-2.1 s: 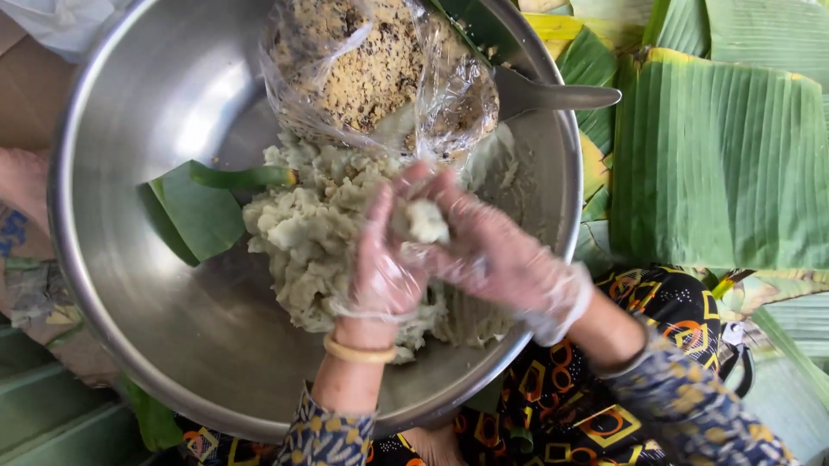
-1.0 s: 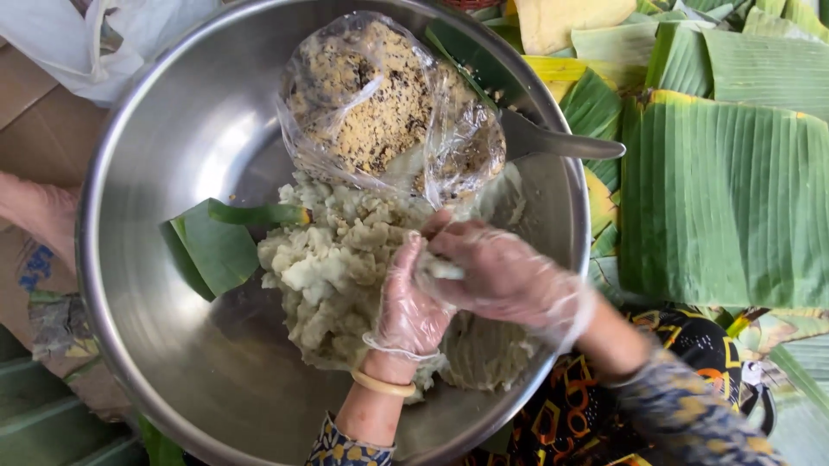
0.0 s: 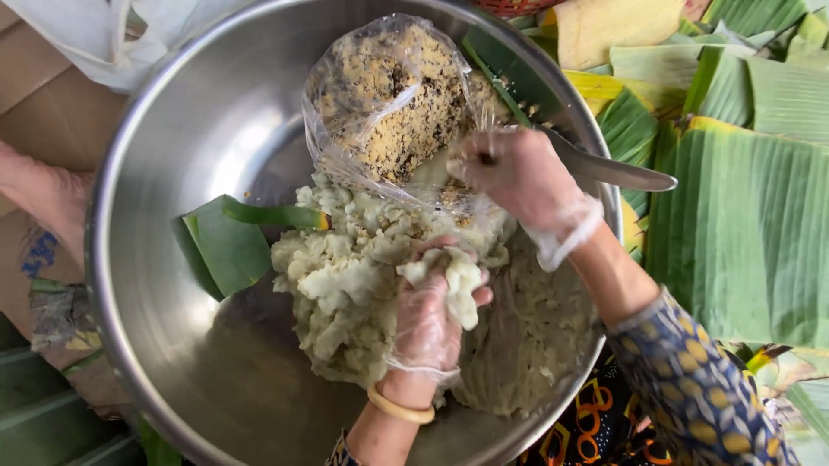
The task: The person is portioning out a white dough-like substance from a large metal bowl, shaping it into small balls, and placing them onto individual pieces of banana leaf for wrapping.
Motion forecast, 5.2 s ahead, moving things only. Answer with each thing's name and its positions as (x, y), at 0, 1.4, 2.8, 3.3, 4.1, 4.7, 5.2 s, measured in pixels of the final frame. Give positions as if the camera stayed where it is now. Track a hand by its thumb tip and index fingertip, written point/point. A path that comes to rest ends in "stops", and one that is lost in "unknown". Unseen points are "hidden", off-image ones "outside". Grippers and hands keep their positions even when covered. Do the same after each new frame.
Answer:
small lump of white dough: (451, 278) (441, 265) (406, 277) (414, 283) (393, 281) (398, 280) (406, 281)
pinch of sesame peanut filling: (481, 158) (442, 289) (415, 288) (425, 294) (405, 287) (413, 288) (425, 288)
left hand: (452, 262)/(448, 238) (421, 254)/(427, 239) (384, 254)/(376, 231) (390, 248)/(380, 232) (364, 250)/(359, 230) (368, 249)/(365, 226) (383, 250)/(380, 227)
right hand: (456, 168)/(455, 159) (451, 264)/(433, 233) (438, 283)/(427, 252) (437, 286)/(426, 265) (435, 299)/(415, 260) (433, 299)/(414, 268) (436, 296)/(420, 268)

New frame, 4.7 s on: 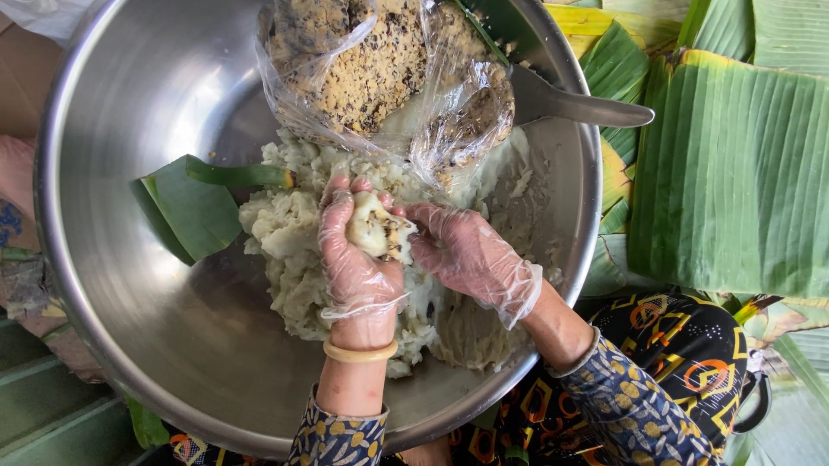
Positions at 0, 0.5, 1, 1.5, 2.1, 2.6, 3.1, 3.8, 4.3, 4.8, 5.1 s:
small lump of white dough: (377, 228) (385, 228) (391, 228) stops
pinch of sesame peanut filling: (392, 236) (406, 236) stops
left hand: (345, 195)/(342, 173) (359, 196)/(358, 174) (367, 194)/(367, 174) (372, 190)/(373, 171) (374, 194)/(372, 174) (372, 191)/(374, 172) (375, 188)/(383, 175) (374, 194)/(381, 183) (375, 205)/(373, 178) stops
right hand: (413, 246)/(394, 217) (419, 247)/(403, 220) (403, 248)/(401, 215) (403, 252)/(412, 219) (405, 244)/(411, 230) (408, 246)/(413, 228) (433, 247)/(406, 219) (428, 250)/(405, 228) (431, 250)/(411, 230) stops

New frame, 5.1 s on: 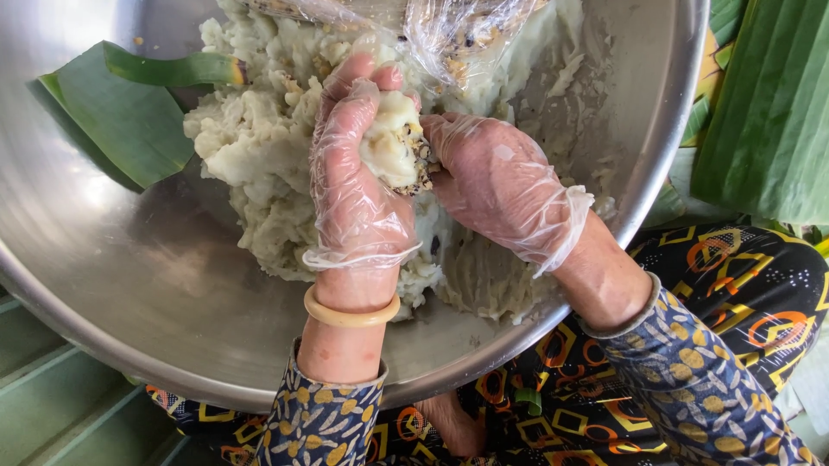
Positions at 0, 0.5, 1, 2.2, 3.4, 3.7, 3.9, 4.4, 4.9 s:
left hand: (365, 103)/(360, 64) (367, 103)/(366, 62) (366, 104)/(365, 59) (366, 107)/(366, 66) (375, 113)/(388, 87) (377, 117)/(387, 91) (378, 117)/(388, 94) (376, 118)/(385, 91) (372, 110)/(380, 86)

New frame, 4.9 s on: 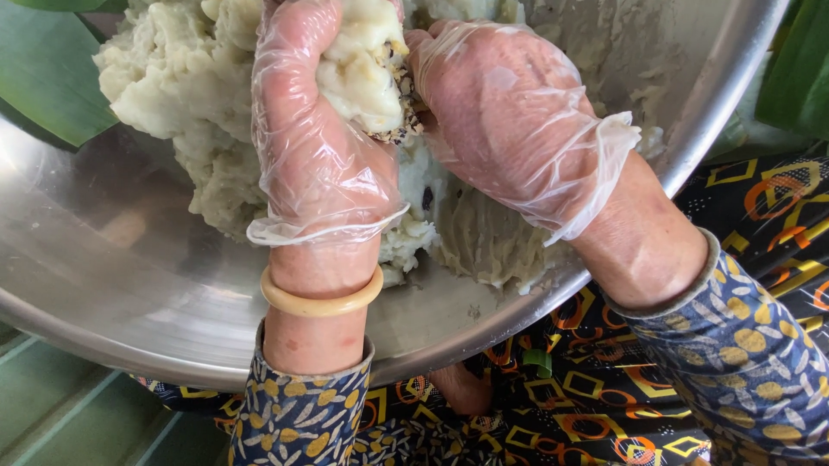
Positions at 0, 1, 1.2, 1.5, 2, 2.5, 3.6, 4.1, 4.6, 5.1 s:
small lump of white dough: (363, 67) (367, 69) (363, 66) (362, 65) (359, 65) (362, 67) (364, 69) (350, 71) (346, 69) (339, 70)
pinch of sesame peanut filling: (404, 92) (409, 97) (406, 94) (404, 94) (400, 94) (402, 95) (405, 96) (394, 98) (391, 96) (387, 96)
left hand: (315, 15)/outside (316, 15)/outside (313, 10)/outside (308, 10)/outside (311, 16)/outside (313, 14)/outside (310, 22)/outside (292, 19)/outside (287, 31)/(303, 1) (272, 30)/(292, 1)
right hand: (436, 111)/(412, 63) (489, 142)/(478, 119) (489, 141)/(478, 118) (489, 139)/(479, 116) (487, 140)/(477, 117) (487, 140)/(479, 119) (483, 146)/(476, 125) (480, 158)/(474, 140) (479, 165)/(473, 146) (481, 169)/(477, 151)

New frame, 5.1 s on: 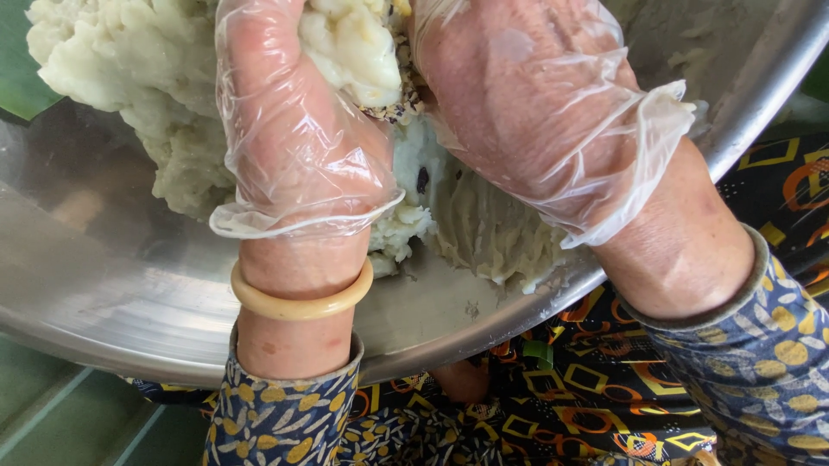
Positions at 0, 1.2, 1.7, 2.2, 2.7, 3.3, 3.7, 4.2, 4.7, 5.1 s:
small lump of white dough: (354, 49) (372, 56) (339, 2) outside (375, 13) outside outside outside outside outside
pinch of sesame peanut filling: (408, 82) (412, 123) hidden hidden hidden hidden hidden hidden hidden hidden
right hand: (493, 160)/(490, 140) (394, 19)/outside (407, 30)/outside (346, 48)/outside outside (409, 34)/outside (396, 75)/outside (579, 65)/(558, 48) outside outside

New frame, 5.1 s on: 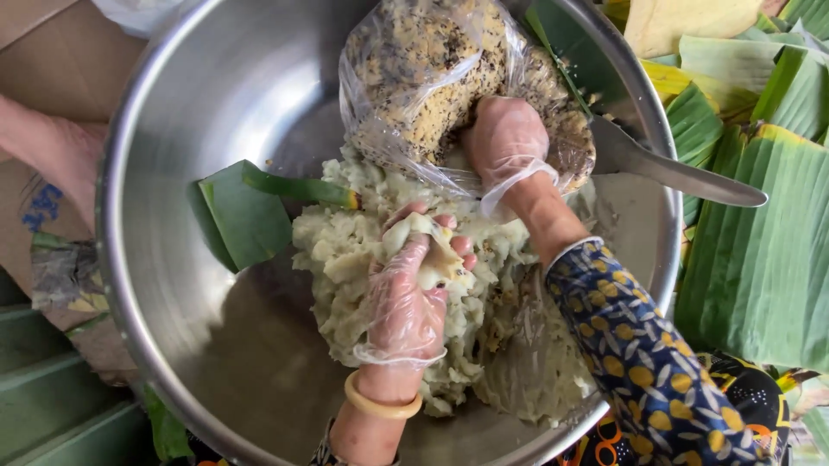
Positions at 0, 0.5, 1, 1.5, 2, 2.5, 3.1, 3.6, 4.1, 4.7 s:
small lump of white dough: (425, 249) (442, 242) (482, 263) (463, 281) (466, 286) (459, 277) (437, 281) (436, 292) (454, 291) (459, 281)
left hand: (421, 226)/(416, 203) (413, 215)/(444, 197) (454, 247)/(455, 198) (401, 244)/(430, 192) (416, 236)/(464, 208) (419, 239)/(460, 211) (402, 236)/(449, 212) (402, 230)/(448, 208) (420, 238)/(467, 221) (443, 246)/(463, 219)
right hand: (479, 133)/(491, 133) (453, 281)/(454, 262) (467, 286)/(486, 208) (443, 292)/(441, 259) (467, 276)/(455, 269) (448, 287)/(441, 268) (441, 296)/(425, 290) (413, 318)/(411, 257) (433, 312)/(426, 262) (441, 287)/(441, 271)

